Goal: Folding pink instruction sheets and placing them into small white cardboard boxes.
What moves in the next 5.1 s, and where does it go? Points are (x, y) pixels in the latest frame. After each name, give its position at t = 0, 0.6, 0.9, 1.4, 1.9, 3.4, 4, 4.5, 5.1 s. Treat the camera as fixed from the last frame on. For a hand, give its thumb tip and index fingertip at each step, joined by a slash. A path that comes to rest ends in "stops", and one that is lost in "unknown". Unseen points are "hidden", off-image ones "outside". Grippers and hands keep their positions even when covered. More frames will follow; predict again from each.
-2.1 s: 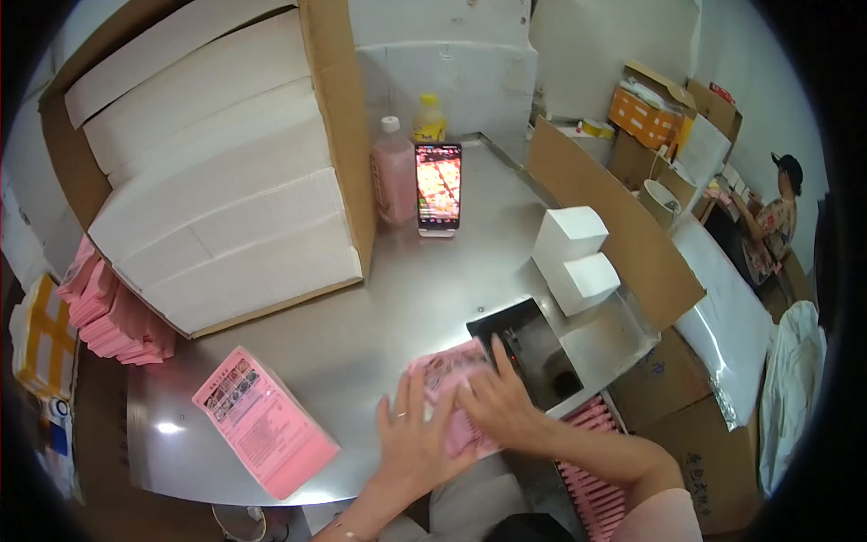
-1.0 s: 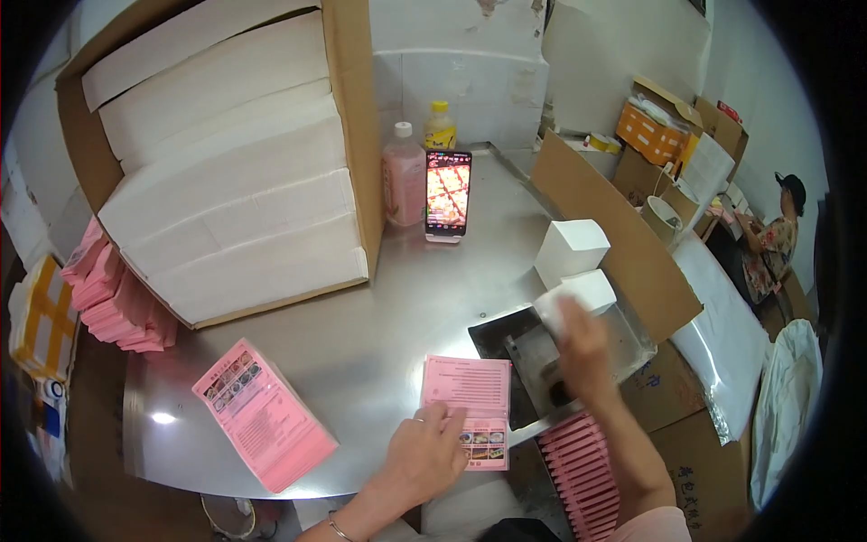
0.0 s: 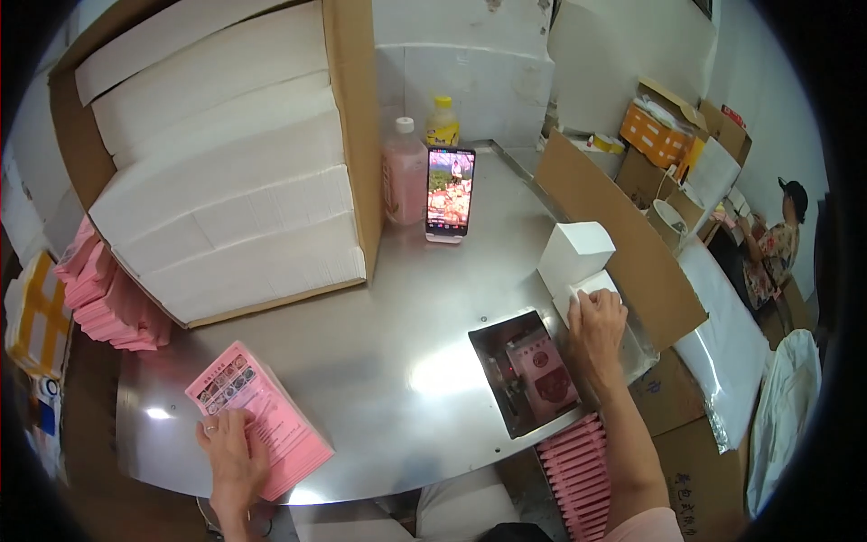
pink printed sheet: (251, 411) (454, 403) (429, 397) (431, 415) (445, 407) hidden hidden hidden hidden
folded white paper: (593, 287) (446, 463) hidden hidden hidden hidden hidden hidden hidden
folded white paper: hidden (587, 298) (587, 298) (588, 288) (445, 458) hidden hidden hidden hidden
left hand: (246, 439)/(241, 425) (438, 456)/(434, 412) (460, 447)/(438, 398) (460, 442)/(433, 409) (443, 464)/(437, 416) (455, 455)/(454, 426) stops
right hand: (575, 304)/(579, 293) (468, 467)/(455, 447) (461, 425)/(455, 415) (575, 305)/(578, 308) (466, 465)/(450, 447) (464, 256)/(438, 215) (464, 255)/(438, 214) (463, 253)/(439, 212) (456, 257)/(429, 221)

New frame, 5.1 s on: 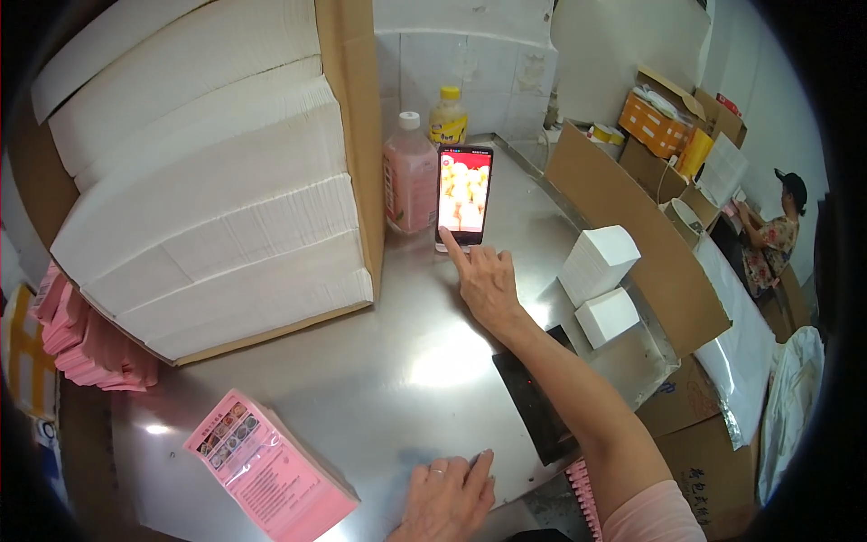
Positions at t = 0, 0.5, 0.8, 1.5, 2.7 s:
right hand: (473, 266)/(444, 227) (472, 273)/(442, 235) (465, 272)/(444, 237) (470, 270)/(446, 236) (465, 291)/(446, 259)

